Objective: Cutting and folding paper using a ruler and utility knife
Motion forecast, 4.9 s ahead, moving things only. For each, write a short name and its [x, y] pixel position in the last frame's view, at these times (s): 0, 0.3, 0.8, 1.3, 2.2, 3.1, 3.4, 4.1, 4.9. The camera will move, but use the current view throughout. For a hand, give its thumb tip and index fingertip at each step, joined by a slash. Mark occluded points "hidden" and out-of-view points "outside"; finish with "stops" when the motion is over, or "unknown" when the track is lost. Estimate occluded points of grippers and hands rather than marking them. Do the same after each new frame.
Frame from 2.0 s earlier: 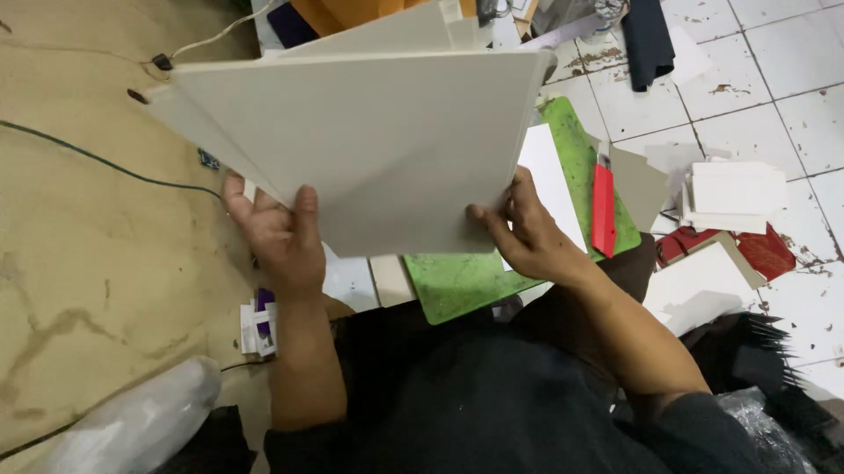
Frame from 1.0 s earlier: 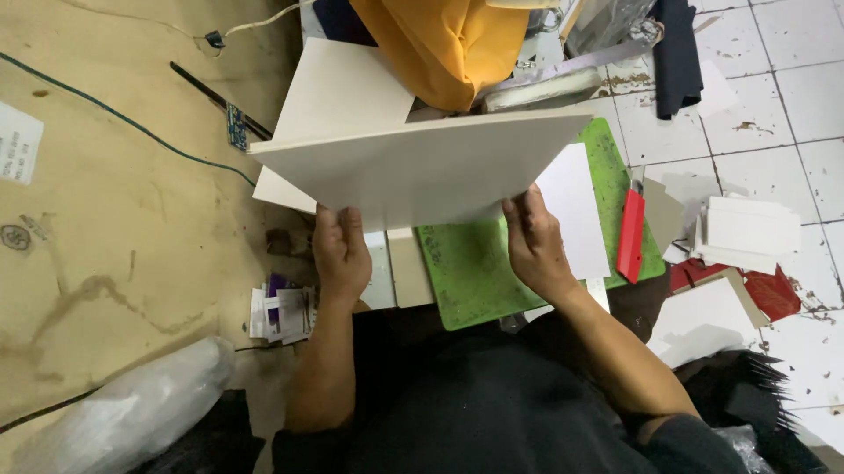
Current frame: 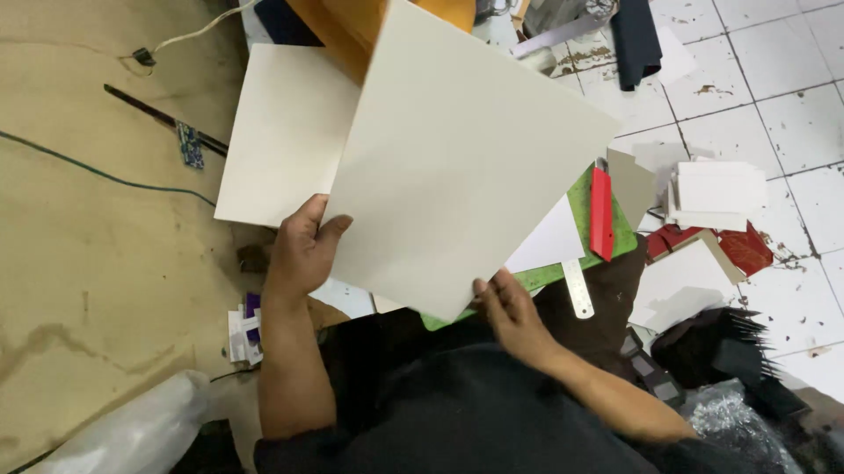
stack of large white sheets: [455, 165] [455, 212] [438, 230] [437, 230] [500, 218] [495, 207] [499, 207] [496, 205] [503, 202]
small white template sheet: [547, 240] [547, 240] [547, 240] [547, 240] [560, 139] [500, 162] [417, 210] [390, 209] [406, 218]
red utility knife: [601, 207] [601, 207] [608, 199] [586, 218] [650, 192] [623, 192] [528, 236] [489, 246] [568, 193]
left hand: [343, 222]/[344, 218] [384, 208]/[386, 204] [385, 210]/[384, 209] [383, 206]/[387, 201] [447, 174]/[434, 173] [367, 237]/[350, 217] [377, 244]/[361, 224] [382, 249]/[365, 224] [375, 206]/[358, 173]
right hand: [480, 290]/[470, 283] [525, 289]/[517, 281] [597, 218]/[622, 200] [567, 239]/[588, 237] [618, 207]/[622, 201] [590, 211]/[596, 202] [508, 253]/[513, 241] [476, 263]/[486, 229] [557, 203]/[568, 188]

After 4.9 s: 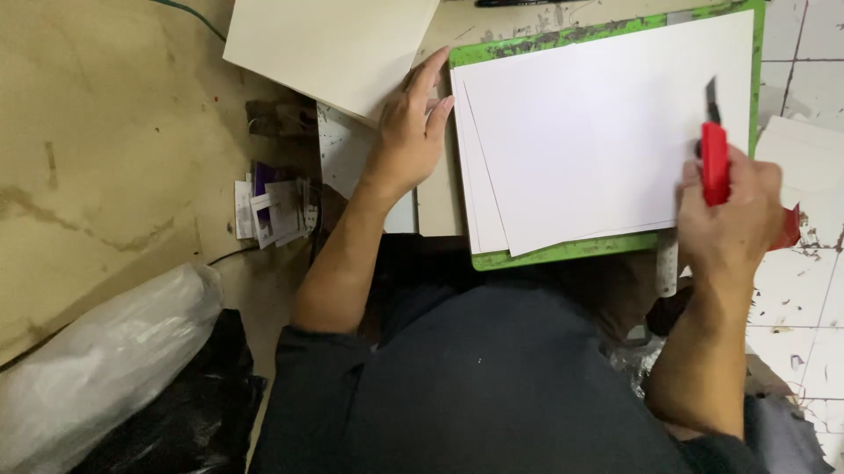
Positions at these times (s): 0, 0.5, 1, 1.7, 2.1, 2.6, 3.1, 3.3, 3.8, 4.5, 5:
red utility knife: [713, 153] [730, 132] [738, 129] [739, 119] [739, 119] [747, 112] [753, 35] [759, 33] [779, 69] [753, 165] [758, 159]
left hand: [449, 104]/[441, 47] [462, 179]/[440, 133] [464, 188]/[442, 137] [468, 197]/[446, 147] [474, 204]/[452, 150] [472, 200]/[455, 148] [462, 134]/[432, 81] [462, 129]/[438, 82] [456, 168]/[428, 116] [486, 260]/[452, 199] [488, 252]/[459, 209]
right hand: [692, 162]/[713, 145] [697, 147]/[747, 133] [703, 148]/[752, 130] [701, 147]/[738, 131] [707, 142]/[737, 126] [719, 133]/[750, 118] [718, 62]/[744, 43] [724, 57]/[749, 37] [746, 91]/[774, 71] [722, 179]/[748, 161] [725, 172]/[747, 158]

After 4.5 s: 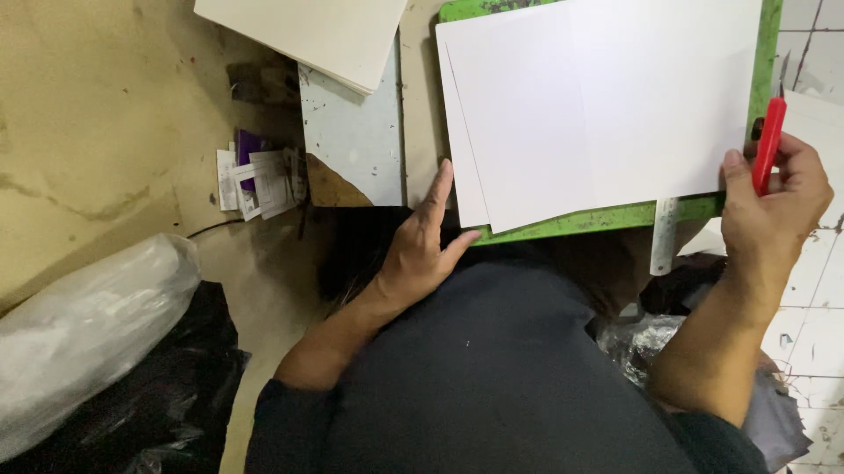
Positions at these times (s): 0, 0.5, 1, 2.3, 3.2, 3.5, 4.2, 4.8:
red utility knife: [769, 138] [773, 132] [773, 129] [786, 40] [785, 98] [785, 100] [788, 106] [730, 56]
left hand: [480, 235]/[446, 169] [483, 227]/[453, 180] [482, 225]/[455, 186] [469, 144]/[436, 89] [466, 212]/[445, 159] [465, 210]/[443, 156] [465, 212]/[444, 156] [454, 197]/[432, 140]
right hand: [734, 153]/[763, 134] [738, 146]/[763, 131] [739, 144]/[764, 127] [761, 66]/[784, 48] [755, 116]/[771, 104] [759, 117]/[780, 97] [760, 127]/[780, 112] [702, 83]/[756, 45]

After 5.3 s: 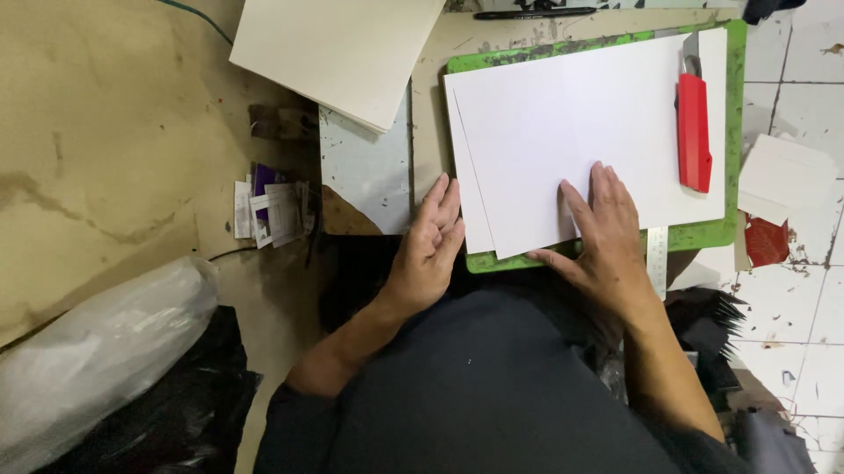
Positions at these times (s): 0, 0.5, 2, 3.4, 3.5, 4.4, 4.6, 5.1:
stack of large white sheets: [588, 144] [588, 142] [591, 138] [609, 137] [608, 135] [605, 134] [605, 134] [593, 139]
left hand: [462, 227]/[442, 175] [464, 228]/[445, 175] [463, 226]/[446, 174] [644, 82]/[673, 24] [644, 80]/[674, 18] [634, 46]/outside [467, 92]/[437, 49] [452, 145]/[432, 111]
right hand: [529, 254]/[564, 182] [511, 251]/[541, 196] [509, 246]/[535, 194] [721, 232]/[761, 189] [720, 229]/[760, 187] [741, 208]/[769, 176] [781, 145]/[795, 119] [750, 91]/[749, 74]

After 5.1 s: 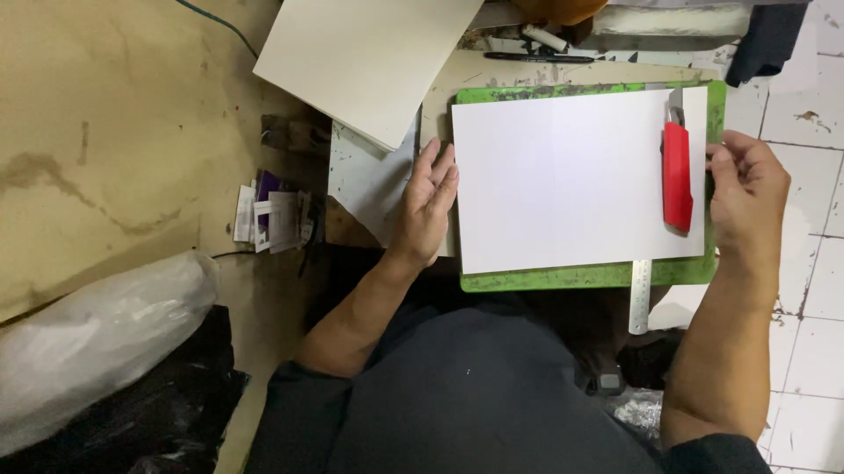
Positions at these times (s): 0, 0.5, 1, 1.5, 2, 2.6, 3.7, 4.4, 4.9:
red utility knife: [677, 167] [677, 167] [677, 167] [677, 167] [677, 167] [677, 167] [676, 157] [688, 294] [650, 295]
left hand: [452, 174]/[436, 142] [449, 170]/[439, 142] [450, 245]/[440, 208] [452, 253]/[444, 216] [455, 253]/[447, 216] [458, 254]/[449, 215] [524, 201]/[516, 141] [533, 218]/[542, 149] [520, 216]/[530, 161]
right hand: [722, 151]/[721, 136] [729, 147]/[721, 133] [583, 239]/[581, 218] [570, 245]/[566, 225] [566, 247]/[560, 227] [534, 271]/[545, 233] [667, 186]/[697, 173] [667, 294]/[683, 311] [620, 302]/[656, 306]

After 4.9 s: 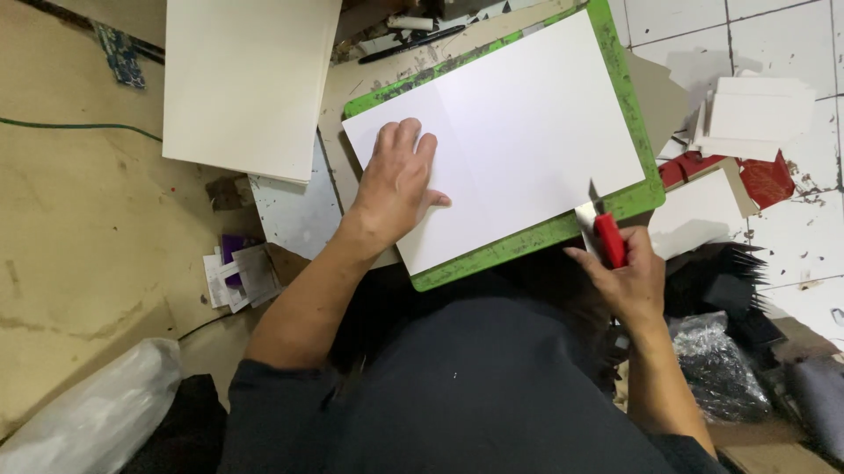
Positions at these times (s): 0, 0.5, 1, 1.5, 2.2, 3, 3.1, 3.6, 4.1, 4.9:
red utility knife: [608, 234] [761, 281] [480, 260] [480, 258] [477, 261] [485, 269] [485, 268] [481, 267] [482, 269] [570, 173]
short steel ruler: [588, 228] [815, 148] [452, 158] [451, 151] [450, 154] [452, 152] [451, 152] [453, 156] [451, 156] [459, 176]
left hand: [442, 203]/[427, 149] [439, 206]/[421, 147] [448, 208]/[419, 109] [444, 204]/[427, 105] [442, 206]/[426, 109] [451, 207]/[428, 104] [452, 208]/[428, 105] [440, 208]/[425, 107] [440, 206]/[424, 105] [463, 204]/[428, 119]
right hand: [576, 253]/[614, 245] [726, 271]/[789, 256] [496, 274]/[499, 233] [491, 273]/[492, 228] [490, 274]/[492, 232] [506, 281]/[500, 236] [504, 279]/[499, 235] [490, 279]/[491, 237] [491, 280]/[491, 241] [556, 190]/[578, 136]

